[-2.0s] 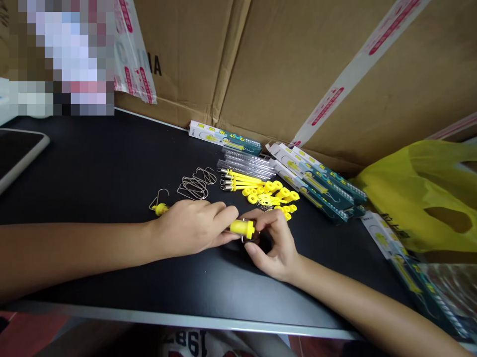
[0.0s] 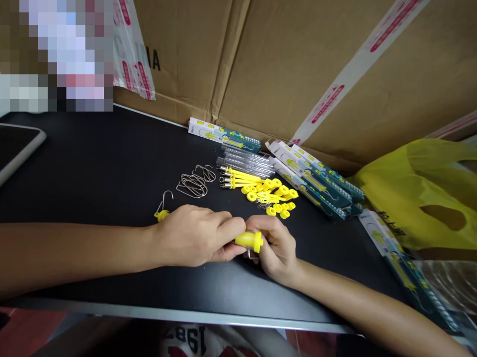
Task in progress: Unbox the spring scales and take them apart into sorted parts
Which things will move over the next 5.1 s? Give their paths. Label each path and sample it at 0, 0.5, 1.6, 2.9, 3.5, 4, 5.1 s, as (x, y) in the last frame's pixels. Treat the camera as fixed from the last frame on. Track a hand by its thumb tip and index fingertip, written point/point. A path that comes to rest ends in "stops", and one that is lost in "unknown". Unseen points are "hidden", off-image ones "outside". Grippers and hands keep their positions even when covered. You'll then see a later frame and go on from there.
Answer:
yellow cylindrical top cap: (250, 240) (246, 232) (244, 218) (249, 234) (247, 235) (240, 242) (237, 244)
metal wire handle loop: (250, 255) (249, 246) (241, 229) (250, 247) (248, 249) (248, 216) (197, 169)
yellow rod with spring: (157, 215) (153, 214) (149, 215) (153, 218) (151, 217) (149, 209) (151, 209)
left hand: (242, 240)/(228, 232) (237, 233)/(229, 225) (236, 224)/(225, 215) (241, 236)/(229, 229) (237, 242)/(227, 231) (232, 242)/(222, 233) (228, 244)/(221, 236)
right hand: (252, 234)/(243, 231) (253, 228)/(242, 223) (238, 234)/(236, 236) (252, 229)/(244, 226) (251, 230)/(241, 228) (250, 207)/(245, 204) (201, 167)/(197, 164)

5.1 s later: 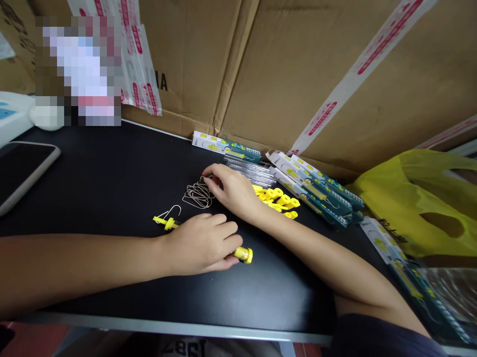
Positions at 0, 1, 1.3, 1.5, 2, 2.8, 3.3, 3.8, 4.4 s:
yellow cylindrical top cap: (244, 255) (247, 243) (252, 235) (259, 228) (306, 194) (301, 216) stops
clear plastic scale tube: hidden (234, 240) (236, 232) (237, 228) (235, 232) (237, 230) (245, 236) stops
flat yellow adjuster strip: hidden hidden hidden (232, 227) (233, 232) (235, 229) (244, 235) stops
yellow rod with spring: (160, 220) (160, 215) (158, 211) (157, 208) (157, 207) (163, 211) (172, 212) stops
yellow round bottom cap: (170, 224) (170, 218) (168, 212) (167, 210) (168, 210) (173, 212) hidden hidden hidden
metal hook: (171, 211) (172, 208) (171, 204) (170, 202) (169, 202) (172, 202) (180, 204) (181, 203) hidden
left hand: (235, 254)/(228, 246) (236, 243)/(235, 236) (236, 235)/(235, 226) (235, 231)/(235, 222) (233, 234)/(231, 224) (225, 230)/(225, 225) (236, 236)/(236, 228) (237, 236)/(236, 230) (235, 235)/(237, 225)
right hand: (207, 179)/(203, 177) (247, 257)/(249, 241) (252, 245)/(254, 234) (258, 237)/(259, 227) (304, 203)/(308, 192) (298, 224)/(305, 209) (263, 243)/(262, 236) (258, 244)/(251, 235) (258, 239)/(250, 235)

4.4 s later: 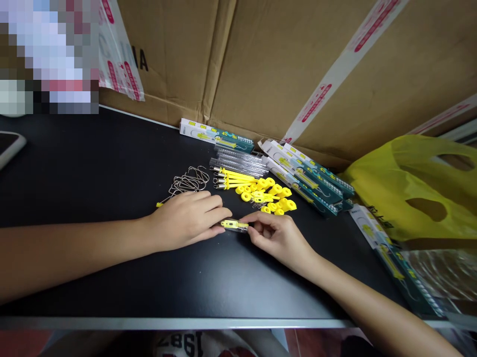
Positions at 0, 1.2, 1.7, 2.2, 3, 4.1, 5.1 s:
clear plastic scale tube: (233, 226) (232, 223) (232, 221) (232, 221) (235, 224) (250, 216) (271, 215)
small metal nut: (248, 227) (252, 222) (270, 206) hidden hidden hidden hidden
flat yellow adjuster strip: (233, 225) (234, 221) (234, 222) (234, 222) (237, 225) (265, 217) (260, 215)
yellow rod with spring: (160, 204) (157, 206) (156, 206) (156, 205) (160, 206) (226, 216) (218, 209)
left hand: (224, 227)/(226, 217) (221, 224)/(224, 215) (219, 224)/(223, 214) (219, 224)/(222, 215) (220, 223)/(227, 213) (225, 221)/(222, 214) (228, 218)/(224, 207)
right hand: (247, 230)/(240, 226) (252, 227)/(250, 222) (277, 208)/(273, 207) (277, 201)/(271, 200) (253, 228)/(249, 215) (269, 220)/(268, 223) (294, 218)/(288, 220)

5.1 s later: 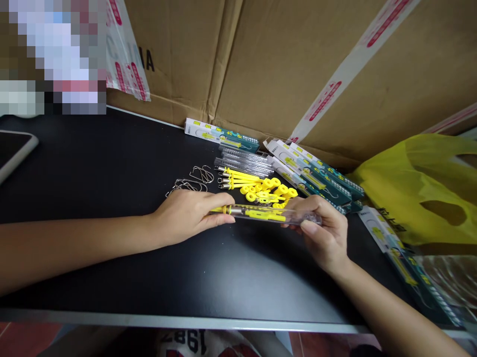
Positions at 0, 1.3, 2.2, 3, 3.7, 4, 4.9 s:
clear plastic scale tube: (277, 215) (311, 203) (246, 144) (244, 149) stops
flat yellow adjuster strip: (265, 215) (260, 208) (241, 235) (242, 224) (242, 222) (243, 220) (241, 233)
yellow rod with spring: (223, 209) (223, 212) (235, 230) (229, 221) (227, 217) (229, 218) (231, 227)
left hand: (233, 218)/(228, 207) (228, 218)/(229, 213) (230, 230)/(236, 223) (225, 223)/(231, 219) (223, 221)/(232, 215) (228, 220)/(231, 217) (230, 227)/(230, 225)
right hand: (301, 219)/(294, 221) (321, 211)/(318, 205) (255, 146)/(256, 145) (253, 169)/(244, 182) (239, 228)/(237, 230) (246, 222)/(239, 233) (240, 235)/(242, 252)

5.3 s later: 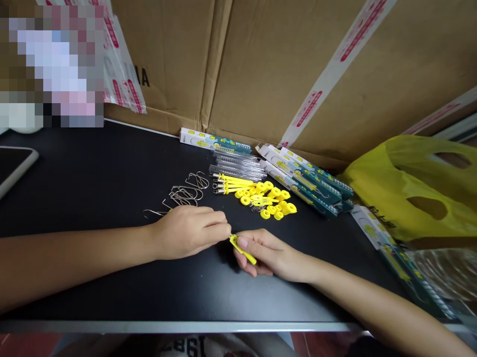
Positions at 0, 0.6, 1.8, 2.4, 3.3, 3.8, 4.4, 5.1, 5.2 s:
flat yellow adjuster strip: (243, 250) (235, 241) (247, 234) (267, 196) hidden hidden hidden hidden hidden
yellow rod with spring: (226, 234) (225, 238) (227, 234) (228, 242) (229, 254) (246, 229) (230, 223) (231, 239) (231, 242)
yellow round bottom cap: hidden (168, 209) (168, 209) (191, 216) (228, 226) (261, 215) (248, 219) hidden hidden
metal hook: (154, 212) (154, 213) (153, 213) (154, 216) (216, 223) hidden hidden (250, 233) (244, 234)
left hand: (223, 233)/(222, 235) (231, 240)/(222, 234) (227, 238)/(220, 233) (231, 246)/(225, 235) (228, 291)/(233, 293) (224, 252)/(246, 261) (220, 227)/(239, 213) (230, 244)/(229, 227) (229, 245)/(228, 230)
right hand: (237, 240)/(243, 267) (236, 244)/(239, 249) (242, 231)/(257, 244) (260, 194)/(256, 190) (238, 241)/(225, 214) (254, 218)/(248, 219) (247, 227)/(241, 216) (248, 223)/(251, 219) (243, 228)/(245, 224)

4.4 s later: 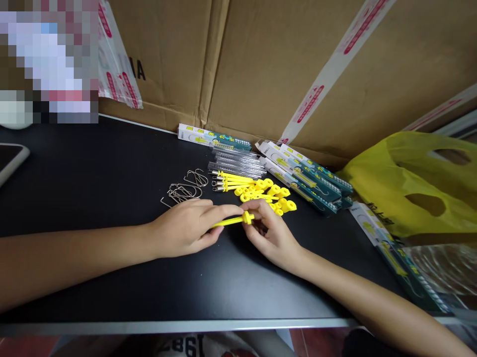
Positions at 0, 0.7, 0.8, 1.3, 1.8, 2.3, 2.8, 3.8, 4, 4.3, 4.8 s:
yellow rod with spring: (230, 221) (230, 238) (230, 241) (234, 233) (232, 232) (230, 235) (232, 229) (232, 238) (232, 235) (232, 236) hidden
metal hook: hidden (250, 232) (244, 233) (241, 233) (241, 227) (238, 229) (240, 223) (245, 226) (246, 225) (245, 226) (245, 231)
left hand: (219, 226)/(239, 212) (229, 243)/(229, 225) (228, 243)/(228, 228) (224, 233)/(219, 231) (224, 232)/(222, 229) (222, 233)/(231, 222) (228, 230)/(234, 222) (224, 237)/(241, 219) (223, 235)/(240, 218) (223, 233)/(239, 218) (227, 236)/(236, 231)
right hand: (246, 225)/(241, 214) (248, 221)/(251, 217) (243, 226)/(245, 222) (239, 241)/(230, 223) (239, 240)/(230, 219) (233, 244)/(229, 209) (237, 241)/(240, 241) (226, 251)/(239, 264) (227, 243)/(235, 262) (224, 245)/(232, 261) (230, 244)/(240, 260)

